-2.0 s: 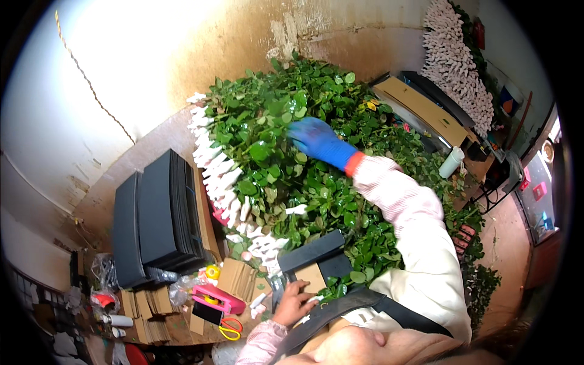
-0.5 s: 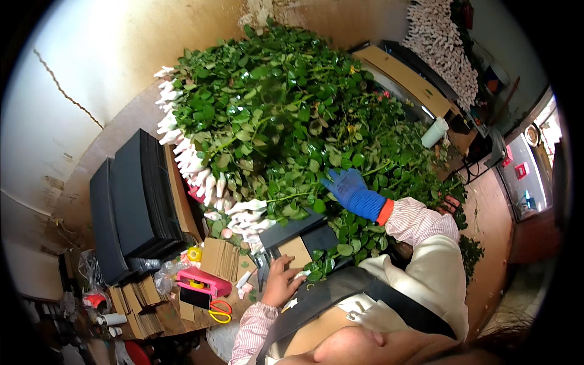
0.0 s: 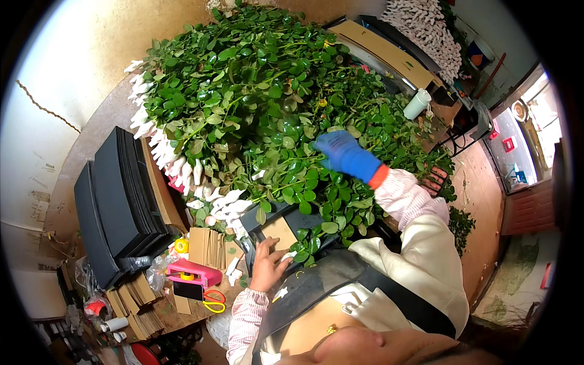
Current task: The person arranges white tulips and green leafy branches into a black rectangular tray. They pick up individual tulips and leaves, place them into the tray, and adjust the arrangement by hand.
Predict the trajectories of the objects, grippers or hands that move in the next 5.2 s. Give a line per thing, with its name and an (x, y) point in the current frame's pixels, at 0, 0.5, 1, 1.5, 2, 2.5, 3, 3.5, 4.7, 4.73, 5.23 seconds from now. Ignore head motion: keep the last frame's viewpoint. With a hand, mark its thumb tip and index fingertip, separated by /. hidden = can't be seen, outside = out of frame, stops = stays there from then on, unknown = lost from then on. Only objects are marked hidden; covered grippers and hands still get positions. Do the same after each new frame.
leafy rose stem: (315, 151) (288, 109) (272, 162) (331, 211) (327, 214) (327, 214) (327, 214) hidden hidden hidden hidden
leafy rose stem: hidden hidden hidden hidden hidden (280, 146) (229, 107) (332, 195) (324, 207) (324, 207) hidden
leafy rose stem: hidden hidden hidden hidden hidden hidden hidden hidden (271, 155) (278, 167) (331, 201)
left hand: (290, 261)/(287, 252) (290, 261)/(288, 252) (289, 260)/(285, 250) (294, 260)/(259, 234) (293, 262)/(284, 245) (292, 261)/(283, 244) (286, 251)/(283, 244) (287, 251)/(267, 229) (281, 244)/(276, 235) stops
right hand: (325, 156)/(319, 148) (310, 114)/(309, 99) (289, 149)/(275, 143) (364, 195)/(360, 188) (342, 188)/(327, 167) (287, 156)/(272, 144) (255, 102)/(241, 97) (351, 183)/(338, 182) (300, 144)/(278, 142) (310, 153)/(289, 151) (344, 176)/(338, 170)

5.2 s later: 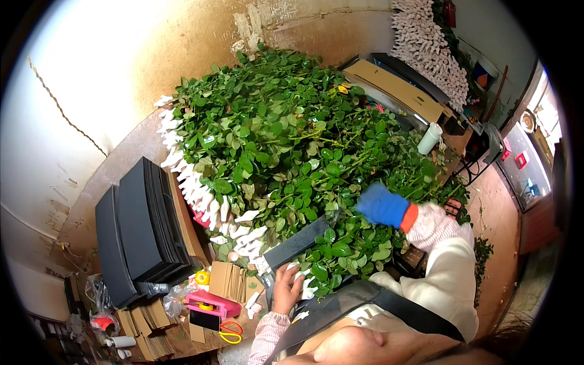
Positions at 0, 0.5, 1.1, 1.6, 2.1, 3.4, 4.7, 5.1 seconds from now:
leafy rose stem: hidden (246, 135) (222, 133) (222, 125) hidden hidden hidden hidden
leafy rose stem: hidden hidden hidden (258, 141) (260, 147) (335, 240) (337, 234) (335, 241)
white foam bud sleeves: hidden hidden hidden hidden hidden (299, 265) (289, 270) (281, 290)
left hand: (302, 279)/(297, 269) (302, 279)/(291, 265) (304, 282)/(291, 268) (307, 278)/(295, 264) (302, 283)/(290, 267) (305, 273)/(289, 262) (288, 269)/(289, 275) (287, 282)/(283, 286)
right hand: (363, 215)/(358, 210) (264, 141)/(257, 132) (240, 131)/(235, 125) (271, 129)/(261, 121) (283, 118)/(272, 119) (317, 256)/(317, 248) (315, 256)/(315, 247) (315, 266)/(311, 249)

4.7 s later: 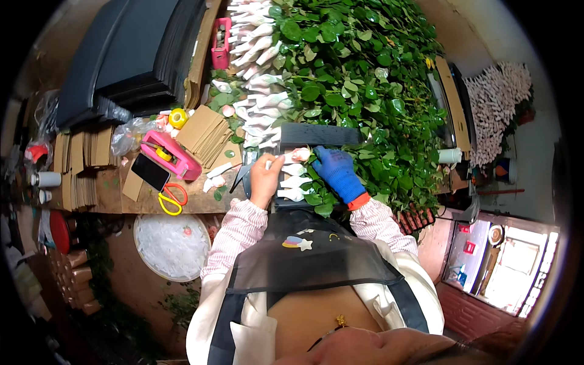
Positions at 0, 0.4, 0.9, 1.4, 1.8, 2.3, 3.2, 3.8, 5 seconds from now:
white foam bud sleeves: (284, 160) (263, 175) (255, 163) (279, 185) (245, 209) (270, 210) hidden hidden hidden
left hand: (284, 159)/(280, 165) (275, 171)/(267, 173) (254, 165)/(254, 172) (285, 188)/(279, 190) (248, 194)/(241, 196) (274, 191)/(275, 195) (283, 182)/(273, 173) (309, 202)/(312, 192) (318, 199)/(316, 192)
right hand: (314, 163)/(318, 155) (310, 173)/(315, 154) (309, 175)/(315, 154) (309, 182)/(311, 152) (313, 187)/(312, 165) (311, 193)/(312, 187) (315, 198)/(314, 194) stops

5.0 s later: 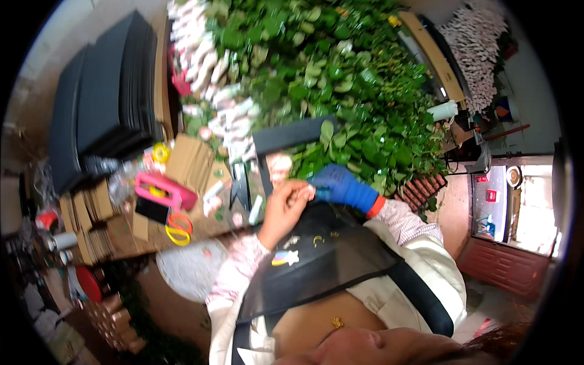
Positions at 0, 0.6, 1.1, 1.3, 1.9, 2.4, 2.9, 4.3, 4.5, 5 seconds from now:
leafy rose stem: (351, 182) (333, 179) (277, 39) (261, 32) hidden hidden hidden hidden hidden hidden
leafy rose stem: hidden hidden hidden hidden outside outside outside (307, 28) (337, 81) (306, 61)
left hand: (310, 195)/(307, 188) (276, 181)/(281, 177) (232, 238)/(229, 239) (239, 225)/(235, 225) (246, 205)/(241, 206) (251, 210)/(244, 210) (257, 225)/(250, 222) (232, 201)/(226, 193) (243, 185)/(238, 176) (251, 190)/(244, 179)
right hand: (311, 196)/(310, 187) (308, 195)/(300, 188) (299, 42)/(292, 33) outside outside outside outside (340, 29)/(328, 21) (364, 75)/(350, 67) (327, 64)/(324, 50)

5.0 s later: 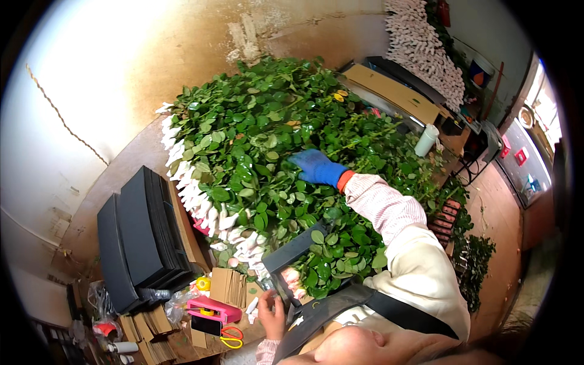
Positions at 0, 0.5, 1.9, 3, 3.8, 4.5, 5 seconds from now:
red and yellow scissors: (228, 336) (228, 336) (285, 292) (281, 240) (233, 334) (221, 330) (221, 330)
leafy rose stem: hidden hidden hidden hidden (270, 150) (259, 139) (312, 238)
left hand: (278, 299)/(271, 292) (273, 301)/(269, 297) (300, 309)/(266, 291) (280, 289)/(273, 277) (227, 340)/(227, 337) (228, 335)/(219, 339) (234, 309)/(212, 295)
right hand: (302, 176)/(294, 165) (289, 190)/(273, 173) (284, 313)/(269, 293) (285, 242)/(271, 224) (296, 159)/(288, 149) (272, 141)/(267, 136) (343, 214)/(326, 218)

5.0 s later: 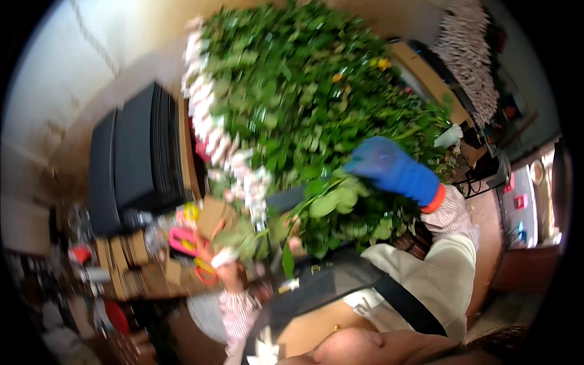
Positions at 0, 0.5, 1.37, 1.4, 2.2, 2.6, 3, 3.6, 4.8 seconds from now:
leafy rose stem: (328, 187) (364, 228) (349, 237) (348, 237) (342, 238) stops
white foam bud sleeve: (224, 257) (303, 246) (257, 269) (246, 280) hidden hidden hidden hidden hidden
left hand: (226, 247)/(203, 226) (297, 248)/(295, 245) (251, 276)/(246, 277) (242, 282)/(236, 282) (305, 254)/(282, 223) (305, 250)/(282, 223) (304, 243)/(288, 228) (301, 235)/(286, 225) (298, 226)/(288, 223)
right hand: (368, 173)/(351, 170) (395, 217)/(392, 208) (320, 241)/(318, 237) (319, 242)/(317, 237) (318, 243)/(321, 237) (309, 242)/(309, 234) (309, 232)/(310, 224) (305, 221)/(308, 214) (311, 223)/(298, 212)

